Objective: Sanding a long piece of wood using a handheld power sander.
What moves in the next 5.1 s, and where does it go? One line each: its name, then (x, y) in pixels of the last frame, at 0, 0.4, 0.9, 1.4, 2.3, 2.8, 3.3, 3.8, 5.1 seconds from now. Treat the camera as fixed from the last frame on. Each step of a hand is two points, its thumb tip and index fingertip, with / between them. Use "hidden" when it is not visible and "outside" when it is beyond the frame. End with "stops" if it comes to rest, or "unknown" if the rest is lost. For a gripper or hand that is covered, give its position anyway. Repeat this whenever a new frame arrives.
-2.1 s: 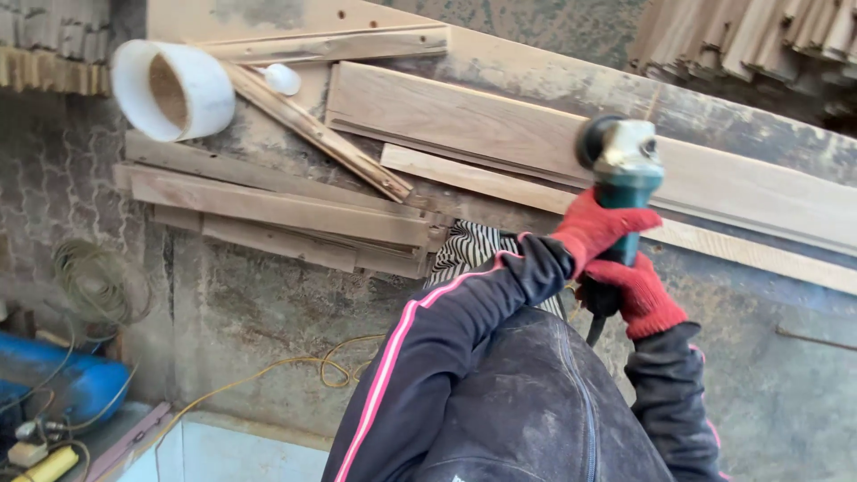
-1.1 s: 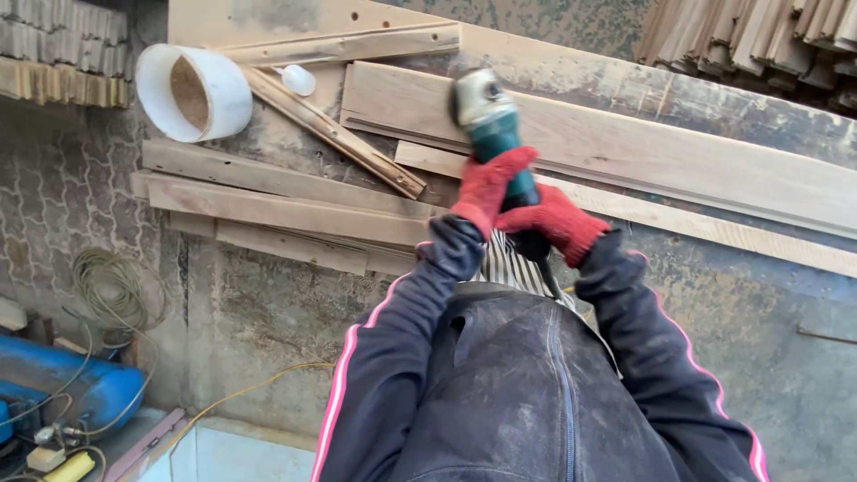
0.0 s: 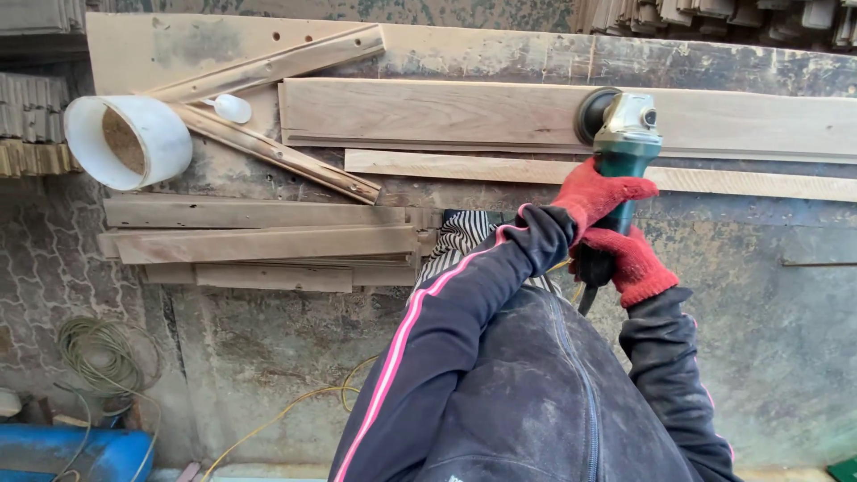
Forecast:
green and silver handheld power sander: (620, 163) (501, 170) (557, 157) (492, 138) (368, 126) (643, 121) (536, 125) (449, 137) (587, 150)
left hand: (652, 193)/(627, 172) (533, 181)/(511, 174) (589, 176)/(565, 164) (527, 145)/(509, 142) (400, 125)/(390, 128) (666, 146)/(639, 130) (553, 145)/(545, 135) (475, 143)/(462, 139) (630, 172)/(598, 157)
right hand: (573, 238)/(583, 231) (497, 253)/(509, 233) (530, 242)/(542, 229) (497, 226)/(509, 209) (386, 213)/(401, 189) (586, 192)/(599, 179) (500, 210)/(511, 198) (452, 228)/(461, 204) (552, 228)/(563, 211)

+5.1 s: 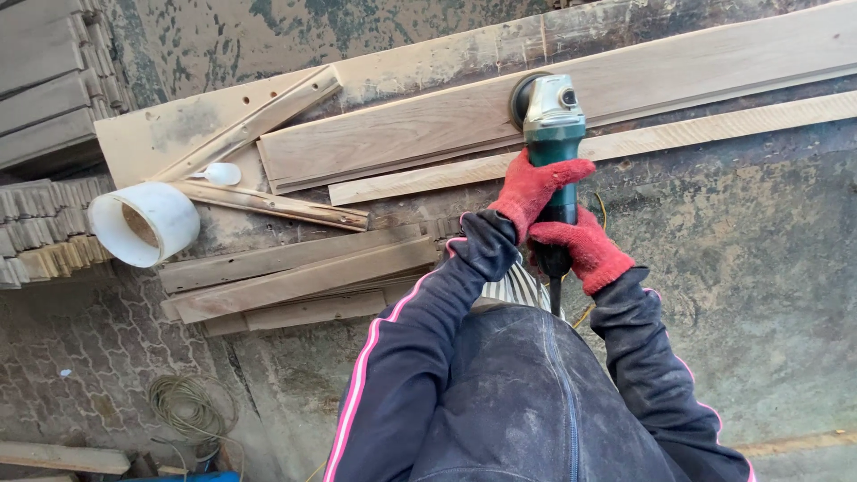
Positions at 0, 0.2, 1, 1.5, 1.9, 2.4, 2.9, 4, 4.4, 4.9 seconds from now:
green and silver handheld power sander: (553, 154) (580, 145) (500, 161) (550, 162) (521, 155) (300, 190) (536, 158) (334, 169) (579, 155) (371, 183)
left hand: (599, 168)/(570, 156) (620, 165)/(591, 149) (536, 174)/(514, 161) (587, 176)/(561, 160) (556, 167)/(535, 156) (328, 175)/(328, 180) (552, 165)/(537, 145) (364, 158)/(358, 159) (597, 167)/(584, 155) (402, 176)/(404, 175)
right hand: (531, 236)/(542, 217) (545, 226)/(555, 212) (486, 246)/(498, 226) (533, 246)/(541, 229) (506, 245)/(514, 227) (331, 255)/(342, 232) (542, 236)/(544, 222) (370, 242)/(376, 217) (580, 227)/(573, 229) (406, 255)/(412, 233)

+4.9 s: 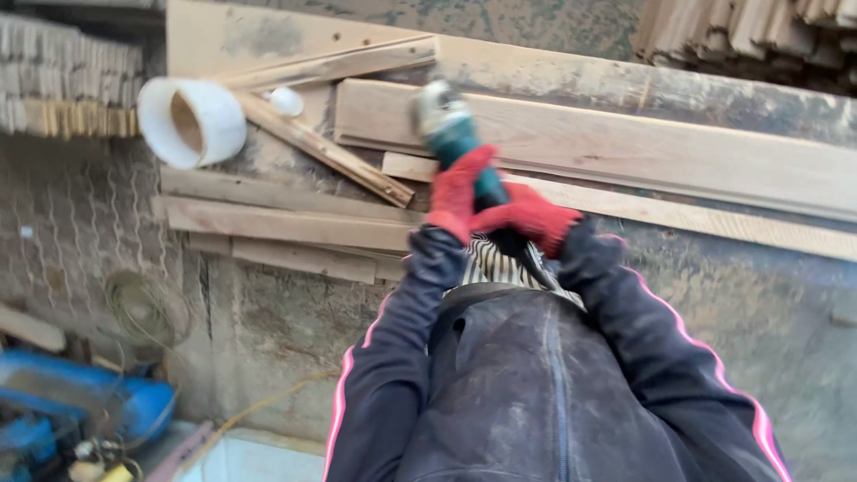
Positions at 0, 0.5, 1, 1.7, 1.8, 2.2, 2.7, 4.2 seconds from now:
green and silver handheld power sander: (457, 147) (646, 172) (567, 170) (716, 213) (695, 208) (607, 197) (700, 204) (622, 186)
left hand: (487, 152)/(483, 151) (669, 183)/(650, 170) (597, 187)/(577, 174) (759, 247)/(718, 219) (742, 241)/(705, 214) (662, 222)/(628, 203) (711, 257)/(688, 223) (658, 220)/(628, 206)
right hand: (475, 228)/(482, 210) (613, 253)/(619, 243) (552, 260)/(560, 243) (649, 280)/(652, 271) (634, 279)/(639, 269) (574, 282)/(583, 262) (640, 274)/(647, 262) (588, 270)/(598, 253)

